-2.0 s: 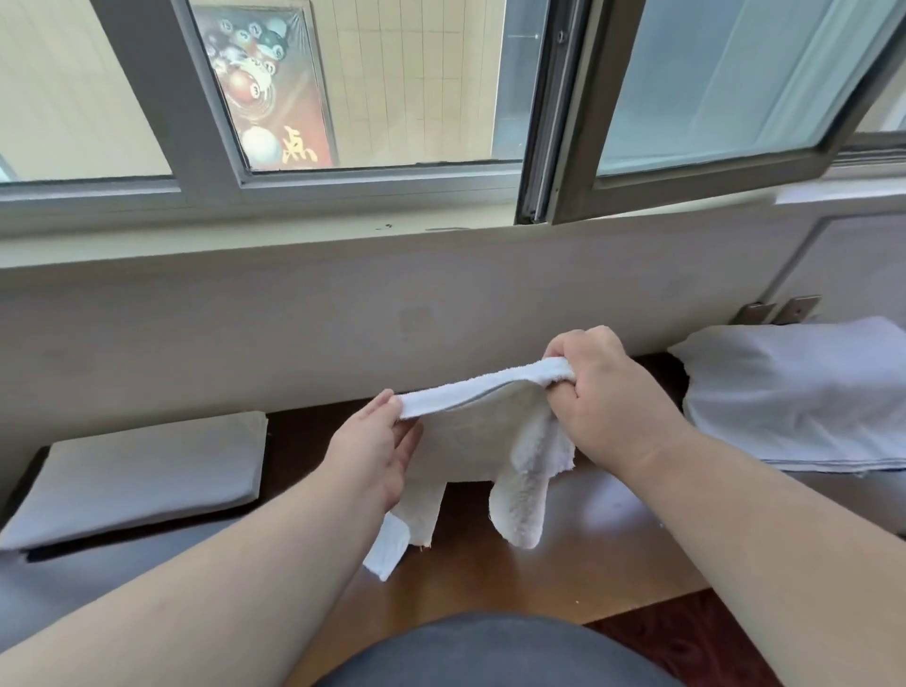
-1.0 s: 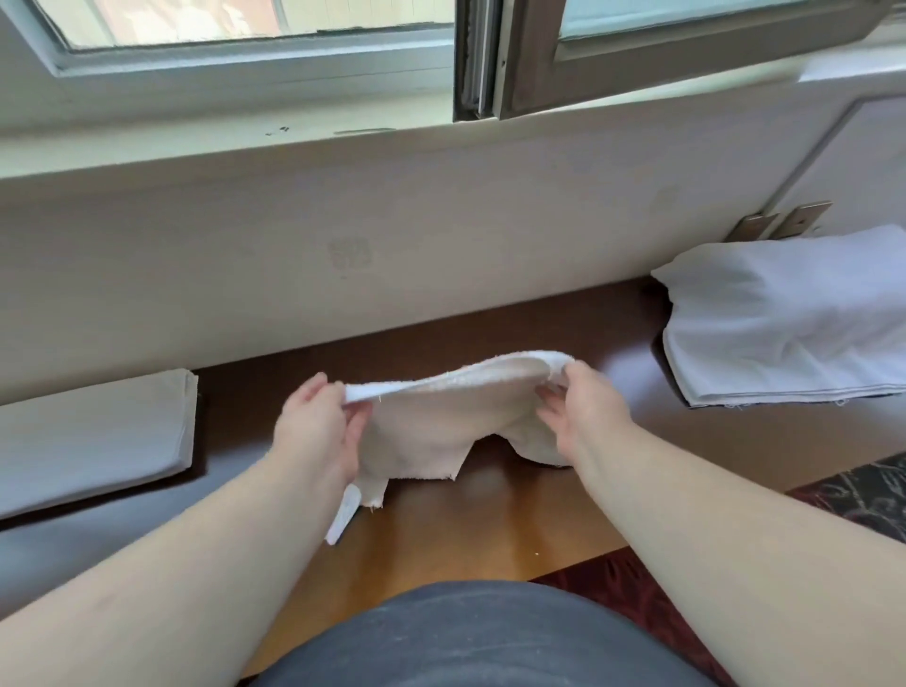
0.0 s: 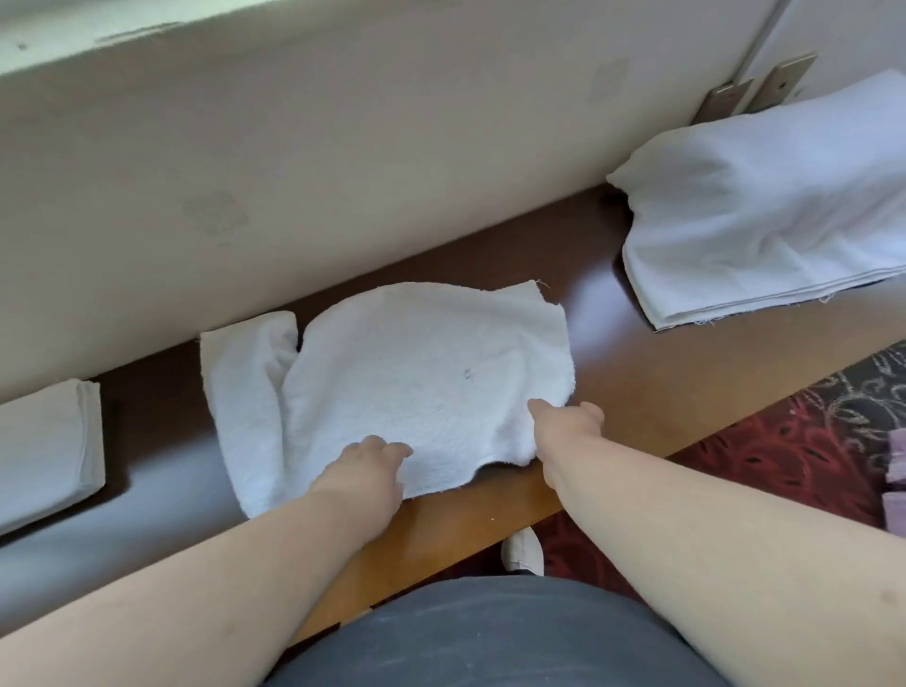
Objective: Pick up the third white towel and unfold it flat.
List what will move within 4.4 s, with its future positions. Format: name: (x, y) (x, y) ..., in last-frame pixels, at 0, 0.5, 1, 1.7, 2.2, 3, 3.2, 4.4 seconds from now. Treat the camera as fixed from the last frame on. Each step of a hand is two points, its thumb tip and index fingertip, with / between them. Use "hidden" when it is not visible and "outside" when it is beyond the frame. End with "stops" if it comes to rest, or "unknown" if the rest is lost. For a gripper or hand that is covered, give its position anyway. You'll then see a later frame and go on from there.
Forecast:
small white terry towel: (396, 390) (399, 398) (409, 345) (401, 369) (401, 369) (452, 366) (434, 363) (381, 407)
left hand: (396, 478)/(406, 438) (478, 416)/(455, 428) (541, 313)/(534, 285) (580, 329)/(562, 285) (557, 369)/(549, 338) (327, 499)/(321, 459) (316, 514)/(313, 481) (125, 419)/(124, 393)
right hand: (532, 403)/(569, 407) (573, 389)/(582, 383) (615, 388)/(619, 381) (599, 411)/(600, 362) (619, 411)/(606, 385) (374, 435)/(354, 406) (276, 425)/(282, 374) (222, 489)/(213, 448)

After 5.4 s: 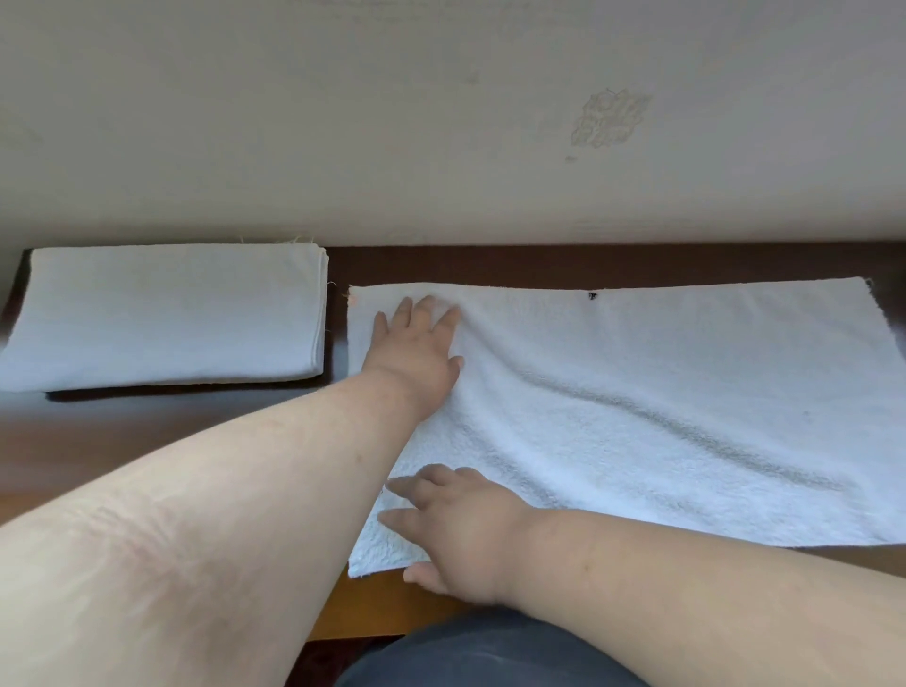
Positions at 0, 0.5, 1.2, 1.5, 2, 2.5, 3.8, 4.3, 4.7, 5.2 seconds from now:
small white terry towel: (616, 411) (616, 411) (616, 411) (616, 411) (616, 411) (695, 450) (713, 450) (572, 411) (501, 420) (502, 422)
left hand: (458, 349)/(450, 301) (425, 388)/(415, 333) (616, 414)/(630, 366) (718, 457)/(704, 379) (831, 431)/(829, 366) (860, 353)/(842, 326) (831, 186)/(822, 193) (525, 201)/(545, 173) (362, 263)/(382, 243) (349, 340)/(377, 277)
right hand: (408, 573)/(384, 511) (410, 565)/(372, 498) (673, 464)/(694, 414) (831, 534)/(837, 477) outside outside outside/(893, 539) (565, 566)/(518, 534) (364, 571)/(346, 569) (359, 570)/(338, 537)

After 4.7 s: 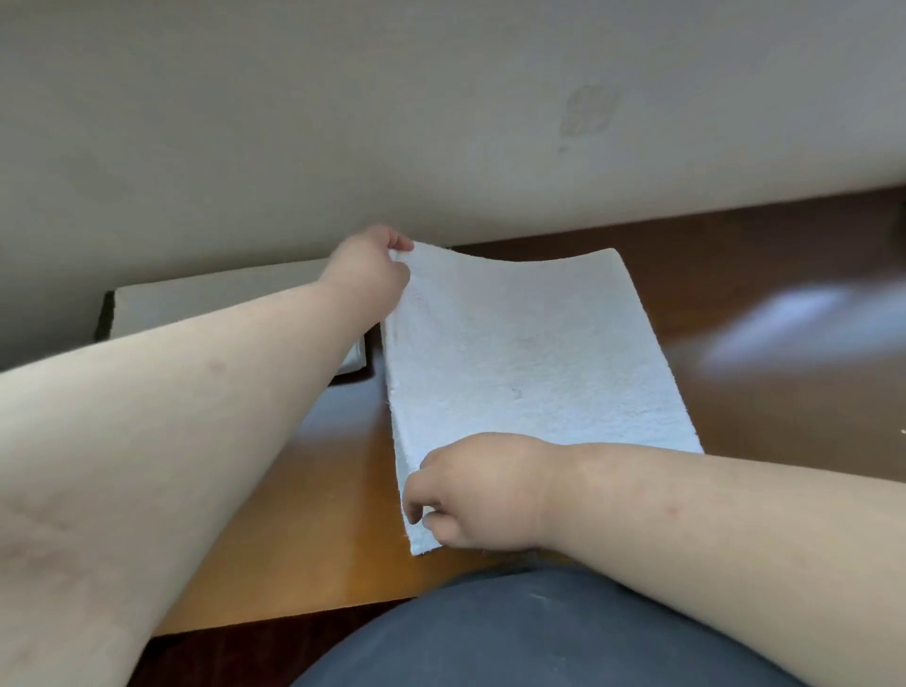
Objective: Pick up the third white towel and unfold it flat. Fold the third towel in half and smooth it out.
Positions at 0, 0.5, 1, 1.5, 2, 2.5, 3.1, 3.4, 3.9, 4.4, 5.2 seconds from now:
small white terry towel: (531, 375) (532, 388) (532, 388) (532, 388) (636, 354) (620, 372) (620, 372) (624, 375) (660, 408) (666, 347) (619, 339)
left hand: (395, 257)/(409, 239) (387, 333)/(404, 277) (511, 375)/(492, 339) (662, 434)/(626, 393) (650, 434)/(612, 414) (627, 470)/(612, 422) (617, 536)/(610, 474) (556, 539)/(545, 522) (574, 567)/(572, 556) (542, 339)/(527, 327) (504, 326)/(467, 310)
right hand: (429, 504)/(412, 510) (421, 522)/(398, 499) (640, 436)/(625, 403) (602, 321)/(580, 279) (743, 423)/(745, 353) (754, 451)/(724, 410) (762, 502)/(756, 428) (815, 502)/(802, 481) (874, 526)/(869, 522) (828, 283)/(831, 262) (738, 279)/(756, 257)

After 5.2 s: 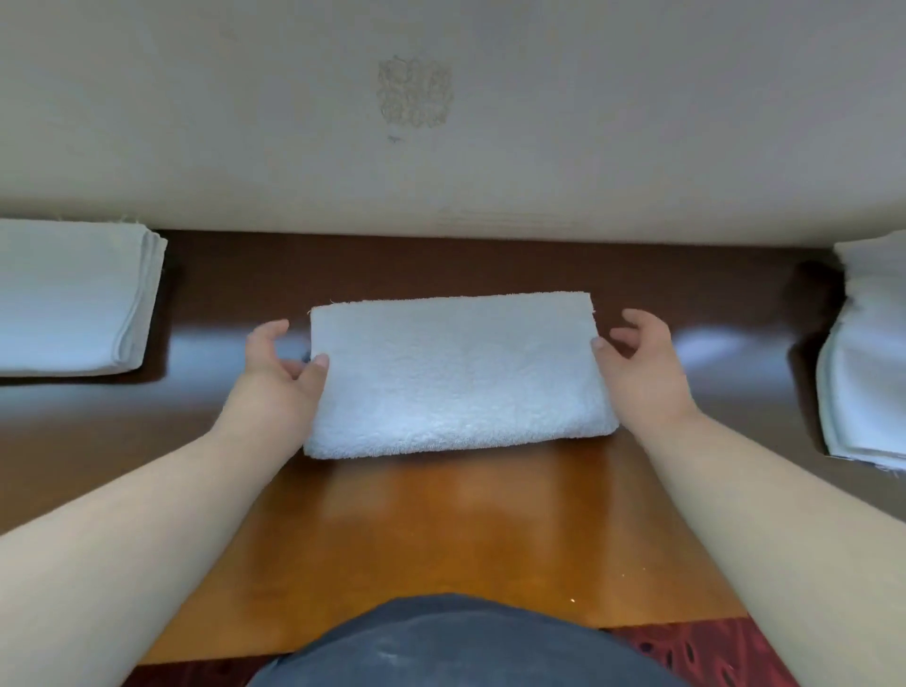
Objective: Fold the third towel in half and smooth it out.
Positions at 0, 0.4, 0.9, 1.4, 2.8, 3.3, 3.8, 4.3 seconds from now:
small white terry towel: (460, 375) (464, 385) (468, 383) (465, 386) (140, 414) outside outside outside
left hand: (317, 345)/(279, 318) (332, 400)/(309, 369) (437, 415)/(429, 352) (344, 386)/(297, 387) outside outside outside outside
right hand: (596, 330)/(624, 305) (602, 388)/(609, 355) (504, 408)/(522, 346) (580, 392)/(633, 407) (329, 369)/(349, 299) outside/(66, 201) (33, 330)/(132, 244) outside/(68, 234)

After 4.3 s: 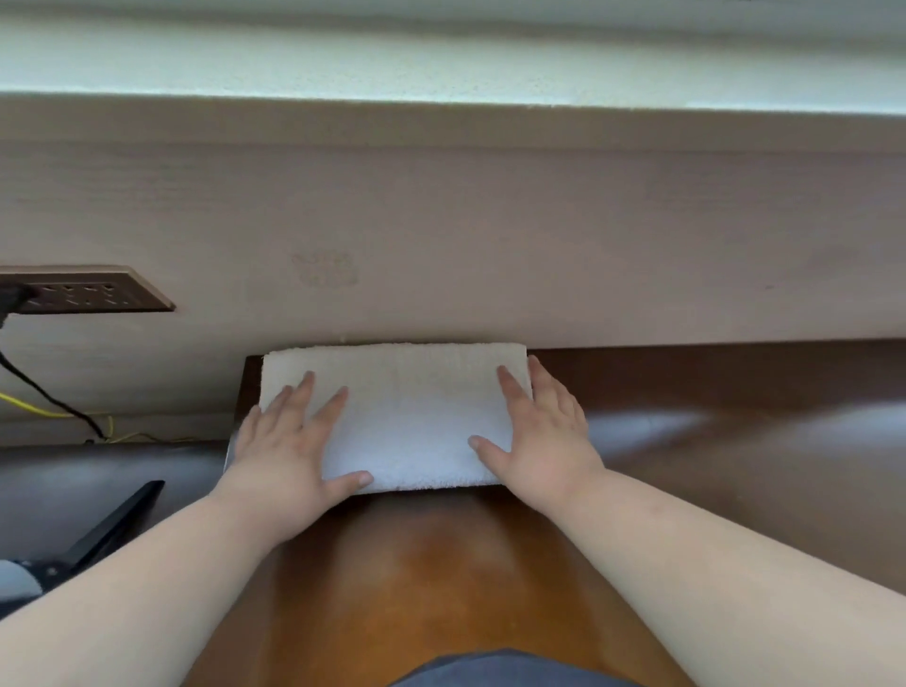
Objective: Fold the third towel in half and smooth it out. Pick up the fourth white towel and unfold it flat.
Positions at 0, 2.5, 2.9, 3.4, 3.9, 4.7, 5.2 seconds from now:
left hand: (365, 470)/(327, 379) outside outside outside outside outside outside
right hand: (473, 439)/(507, 367) outside outside outside outside outside outside

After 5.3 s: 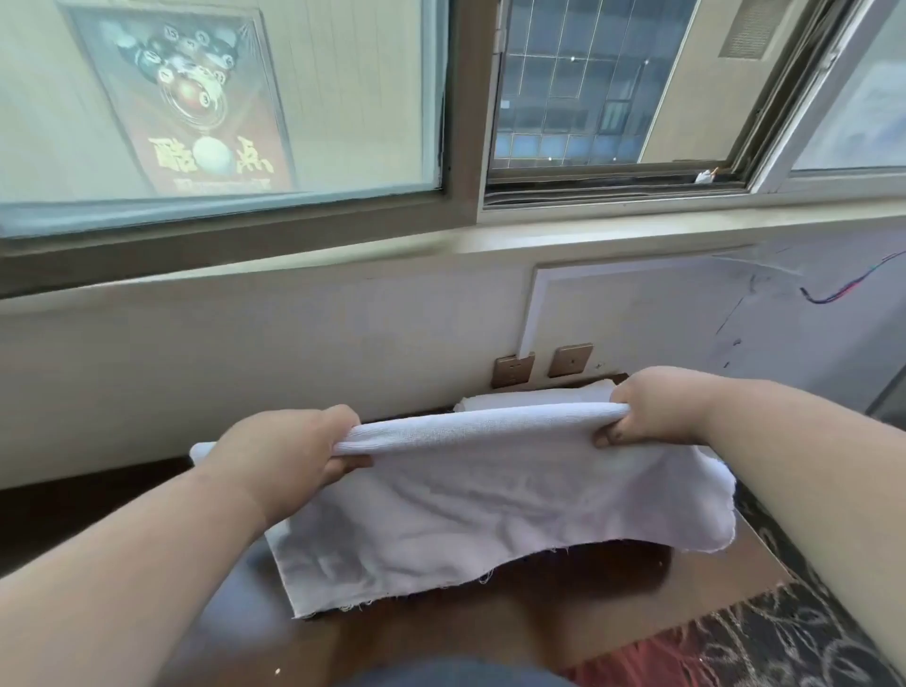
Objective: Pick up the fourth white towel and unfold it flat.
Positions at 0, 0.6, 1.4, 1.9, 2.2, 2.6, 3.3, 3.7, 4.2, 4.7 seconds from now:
large white towel with frayed edges: (488, 496) outside outside outside outside (61, 617) (120, 627) (163, 617) (178, 609) (124, 560)
left hand: (379, 447)/(343, 438) outside outside outside outside/(28, 624) (191, 501)/(212, 481) (271, 480)/(267, 478) (293, 466)/(289, 457) (298, 456)/(303, 453) (282, 540)/(294, 520)
right hand: (595, 437)/(628, 429) (165, 597)/(233, 567) (59, 530)/(101, 503) (63, 671)/(114, 606) (175, 651)/(227, 622) (190, 624)/(266, 601) (243, 645)/(240, 664) (278, 663)/(270, 676) (323, 630)/(326, 652) (255, 637)/(257, 599)

